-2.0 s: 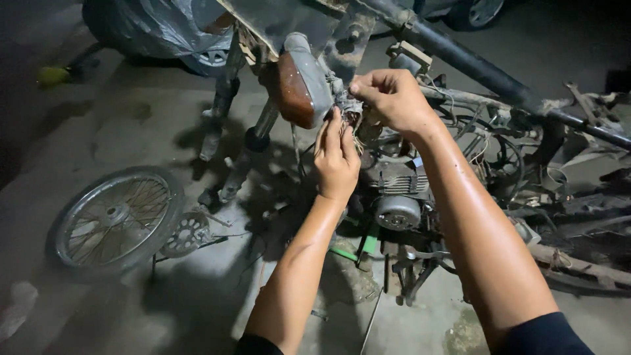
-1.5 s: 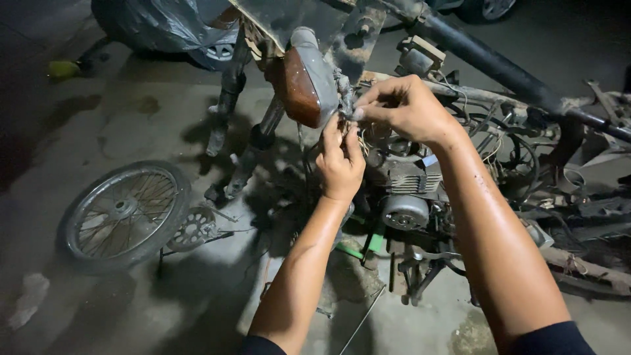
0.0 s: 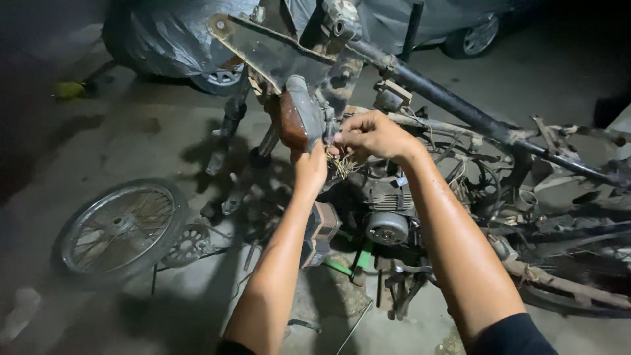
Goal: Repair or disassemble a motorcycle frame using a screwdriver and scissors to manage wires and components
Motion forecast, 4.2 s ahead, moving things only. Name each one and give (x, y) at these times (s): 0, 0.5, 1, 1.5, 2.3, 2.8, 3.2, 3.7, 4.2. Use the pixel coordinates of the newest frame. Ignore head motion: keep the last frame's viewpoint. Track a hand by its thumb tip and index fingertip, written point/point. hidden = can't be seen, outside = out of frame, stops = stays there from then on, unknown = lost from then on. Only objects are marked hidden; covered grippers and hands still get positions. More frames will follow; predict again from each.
taped wiring harness: (334, 138) (325, 129) (332, 129) (332, 119) (326, 139) (328, 143) (329, 143) (326, 146) (326, 136)
left hand: (322, 133)/(330, 149) (336, 134)/(331, 122) (333, 121)/(325, 114) (330, 116)/(322, 113) (317, 138)/(317, 135) (324, 140)/(325, 138) (316, 145)/(321, 147) (327, 133)/(320, 133) (318, 150)/(313, 147)
right hand: (335, 140)/(334, 141) (322, 153)/(322, 139) (329, 142)/(339, 122) (336, 126)/(338, 133) (322, 132)/(325, 115) (324, 127)/(324, 109) (322, 148)/(328, 130) (330, 136)/(323, 124) (342, 125)/(342, 135)

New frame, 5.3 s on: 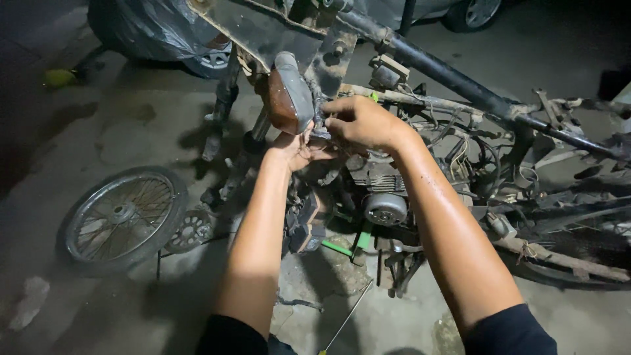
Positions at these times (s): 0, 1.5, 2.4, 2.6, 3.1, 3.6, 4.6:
taped wiring harness: (319, 120) (324, 114) (333, 113) (328, 115) (330, 124) (326, 115) (327, 91)
left hand: (317, 124)/(323, 124) (317, 107)/(314, 112) (321, 94)/(314, 103) (316, 98)/(313, 117) (312, 115)/(319, 130) (321, 104)/(321, 116) (319, 95)/(317, 100)
right hand: (328, 117)/(320, 108) (334, 113)/(333, 104) (345, 103)/(339, 100) (329, 93)/(333, 78) (348, 85)/(339, 83) (327, 95)/(330, 92) (329, 63)/(348, 90)

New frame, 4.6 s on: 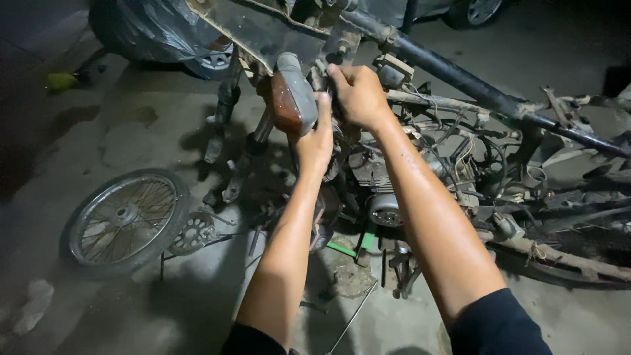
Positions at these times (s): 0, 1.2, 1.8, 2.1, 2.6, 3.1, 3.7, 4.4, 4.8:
taped wiring harness: (328, 94) (324, 103) (324, 105) (324, 113) (331, 108) (328, 114) stops
left hand: (321, 97)/(318, 103) (326, 102)/(321, 97) (315, 109)/(321, 112) (316, 121)/(325, 128) (323, 112)/(330, 116) (320, 106)/(315, 104) (350, 128)/(352, 130) (316, 114)/(313, 109) (308, 122)/(305, 113)
right hand: (331, 65)/(350, 92) (328, 104)/(322, 91) (322, 120)/(321, 109) (323, 119)/(322, 111) (337, 99)/(343, 107) (331, 109)/(336, 96) (334, 117)/(329, 105) (331, 98)/(331, 104) (336, 112)/(339, 90)

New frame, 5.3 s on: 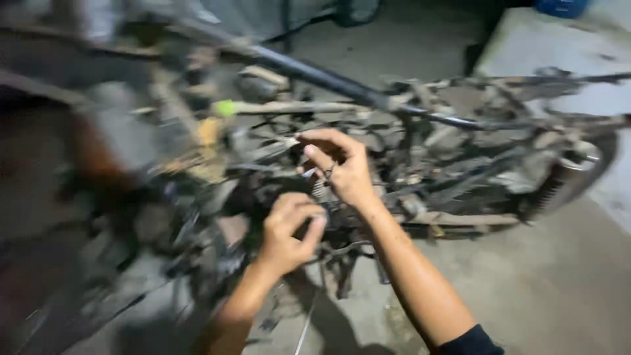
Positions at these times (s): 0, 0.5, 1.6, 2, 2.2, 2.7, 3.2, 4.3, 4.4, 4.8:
left hand: (321, 218)/(321, 210) (390, 83)/(394, 79) unknown
right hand: (304, 149)/(301, 133) (420, 77)/(419, 65) unknown

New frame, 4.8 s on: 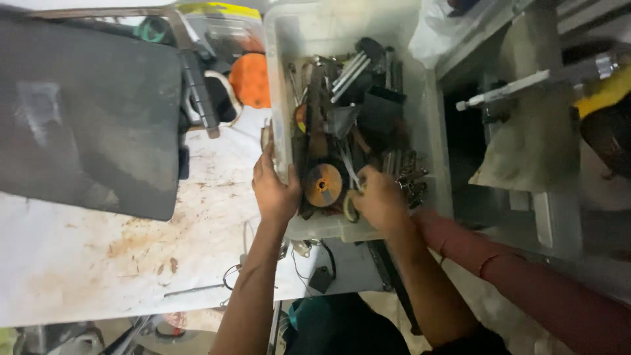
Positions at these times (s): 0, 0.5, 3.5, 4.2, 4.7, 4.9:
scissors with black and green handles: (353, 179) (219, 274) outside outside outside outside
left hand: (292, 168)/(270, 143) (226, 329)/(194, 287) outside outside outside outside
right hand: (347, 195)/(360, 180) (227, 307)/(231, 292) outside outside outside outside

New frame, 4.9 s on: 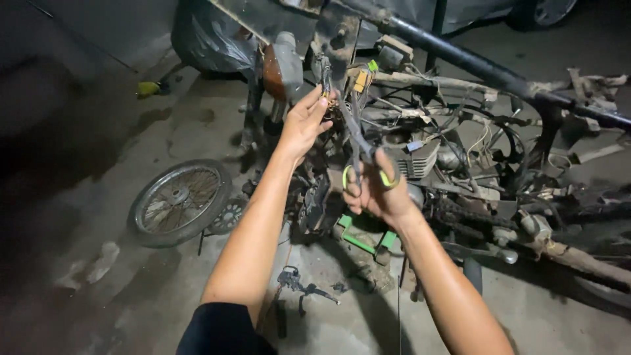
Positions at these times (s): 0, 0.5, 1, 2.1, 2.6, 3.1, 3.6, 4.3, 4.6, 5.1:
scissors with black and green handles: (358, 140) (341, 145) (335, 147) (333, 128) (336, 143) (340, 145) (330, 136) (331, 129) (334, 129) (332, 114)
taped wiring harness: (328, 93) (321, 91) (314, 94) (322, 99) stops
left hand: (325, 101)/(324, 85) (313, 91)/(317, 81) (307, 90)/(314, 79) (321, 104)/(319, 88) (315, 103)/(316, 90) (318, 102)/(318, 90) (321, 101)/(319, 85) (319, 103)/(319, 88) stops
right hand: (385, 149)/(352, 179) (358, 159)/(334, 185) (340, 167)/(332, 187) (334, 147)/(331, 171) (345, 159)/(331, 187) (345, 160)/(334, 185) (327, 157)/(328, 182) (325, 145)/(327, 176) (329, 143)/(331, 170) (337, 125)/(321, 147)

